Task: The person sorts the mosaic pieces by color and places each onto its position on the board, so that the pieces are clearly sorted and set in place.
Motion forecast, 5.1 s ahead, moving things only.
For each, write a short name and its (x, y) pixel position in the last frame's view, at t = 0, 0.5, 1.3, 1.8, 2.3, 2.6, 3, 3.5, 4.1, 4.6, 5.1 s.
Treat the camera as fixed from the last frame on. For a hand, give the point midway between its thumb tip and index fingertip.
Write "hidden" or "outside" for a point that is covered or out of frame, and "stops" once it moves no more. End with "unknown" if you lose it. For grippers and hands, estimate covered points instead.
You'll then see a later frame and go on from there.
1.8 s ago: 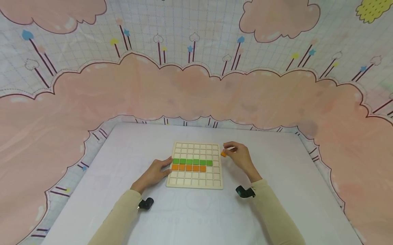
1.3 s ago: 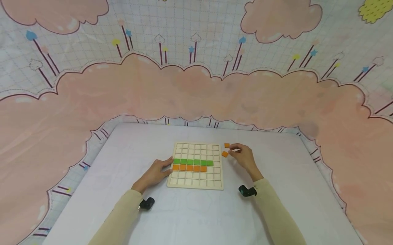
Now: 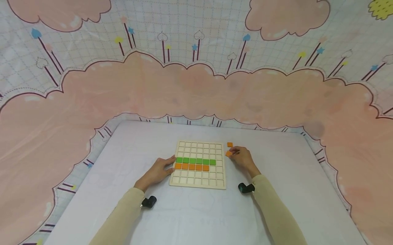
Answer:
orange square mosaic tile: (228, 154) (227, 155) (220, 162) (216, 166) (213, 168) stops
right hand: (226, 154) (225, 154) (218, 160) (214, 164) (211, 166) (210, 166) (210, 167) (213, 160) (222, 147) (224, 143) (224, 144)

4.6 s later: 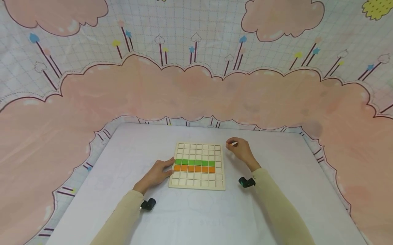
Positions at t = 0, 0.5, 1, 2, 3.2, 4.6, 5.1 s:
orange square mosaic tile: (229, 146) (229, 146) (228, 146) (229, 146) (227, 153) (220, 168) (219, 171)
right hand: (223, 144) (223, 145) (224, 146) (226, 146) (224, 152) (216, 167) (215, 169)

